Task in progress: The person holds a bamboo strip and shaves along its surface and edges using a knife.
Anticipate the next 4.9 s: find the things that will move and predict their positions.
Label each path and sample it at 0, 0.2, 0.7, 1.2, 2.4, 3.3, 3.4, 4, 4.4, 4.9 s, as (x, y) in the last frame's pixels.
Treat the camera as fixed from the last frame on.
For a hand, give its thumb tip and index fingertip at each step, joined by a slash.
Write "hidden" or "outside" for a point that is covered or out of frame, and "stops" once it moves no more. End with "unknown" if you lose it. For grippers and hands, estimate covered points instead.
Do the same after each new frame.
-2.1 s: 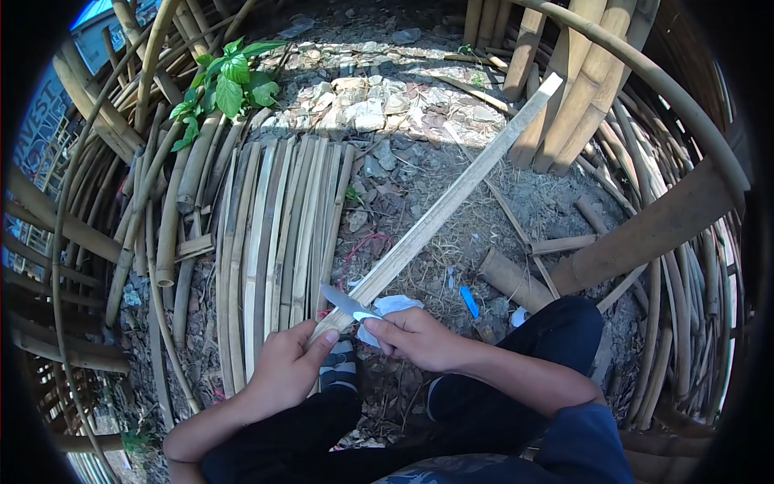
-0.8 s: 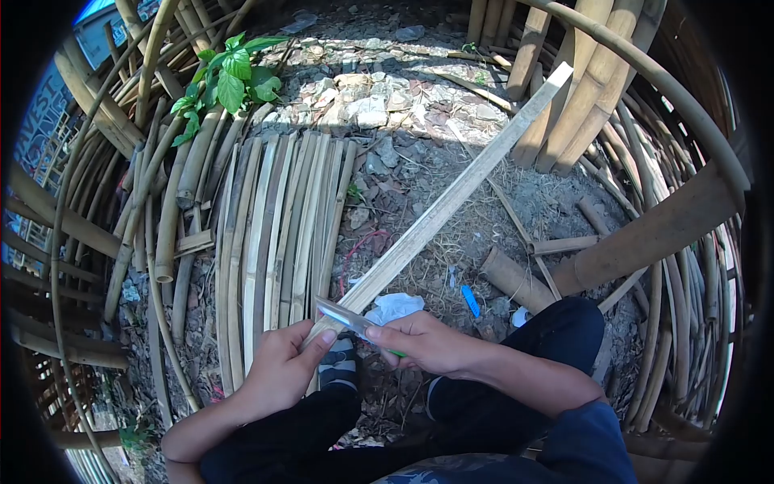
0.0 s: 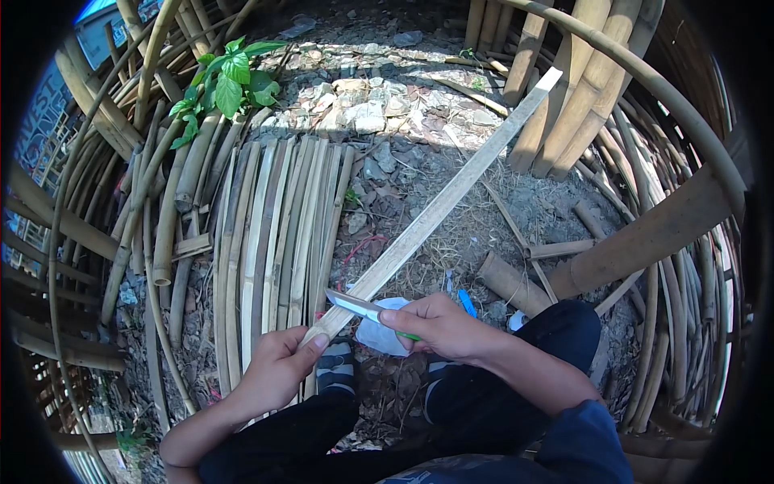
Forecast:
long flat bamboo strip: (435, 212) (435, 212) (432, 209) (437, 203) (449, 198) (445, 201) (448, 205) (451, 200) (445, 209) (420, 191)
knife with green handle: (379, 315) (382, 311) (385, 313) (419, 270) (435, 260) (460, 244) (464, 229) (476, 222) (513, 164) (570, 168)
left hand: (321, 335)/(316, 363) (321, 335)/(315, 364) (315, 337)/(310, 366) (314, 338)/(308, 367) (307, 348)/(298, 379) (298, 356)/(285, 389) (297, 359)/(285, 390) (296, 359)/(283, 395) (299, 357)/(283, 393) (289, 348)/(279, 381)
right hand: (384, 311)/(408, 347) (387, 310)/(411, 342) (395, 302)/(416, 340) (425, 266)/(437, 302) (440, 261)/(446, 296) (476, 230)/(486, 269) (463, 239)/(477, 279) (476, 220)/(497, 257) (514, 164)/(525, 193) (569, 167)/(567, 195)

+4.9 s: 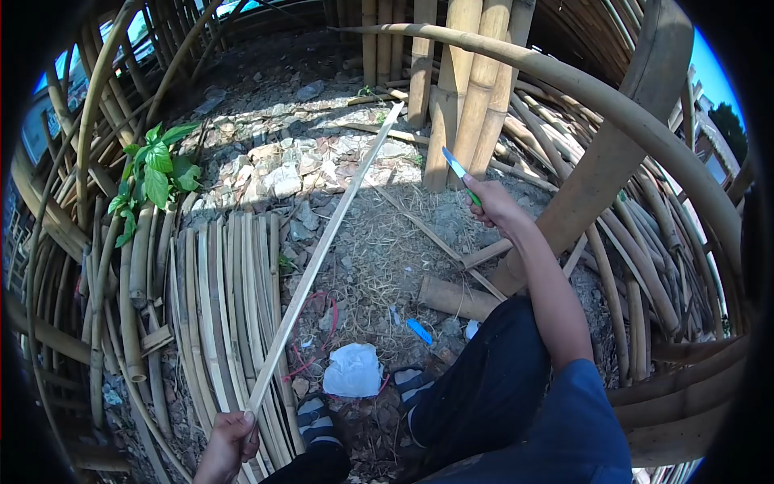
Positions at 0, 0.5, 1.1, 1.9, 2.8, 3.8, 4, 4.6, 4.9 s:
long flat bamboo strip: (322, 248) (322, 271) (321, 271) (327, 271) (330, 270) (324, 241) (312, 237) (329, 203) (321, 212)
knife with green handle: (463, 177) (466, 257) (449, 272) (462, 262) (463, 271) (429, 178) (384, 183) (286, 331) (297, 299)
left hand: (250, 410)/(251, 439) (265, 391)/(266, 413) (268, 378)/(271, 398) (271, 371)/(273, 392) (272, 372)/(272, 394) (261, 359)/(256, 382) (257, 351)/(244, 371) (262, 353)/(257, 369) (261, 356)/(257, 379)
right hand: (462, 176)/(469, 202) (472, 253)/(465, 270) (452, 263)/(447, 271) (460, 259)/(464, 264) (463, 263)/(466, 271) (419, 142)/(403, 164) (374, 155)/(364, 198) (279, 343)/(311, 339) (291, 309)/(323, 308)

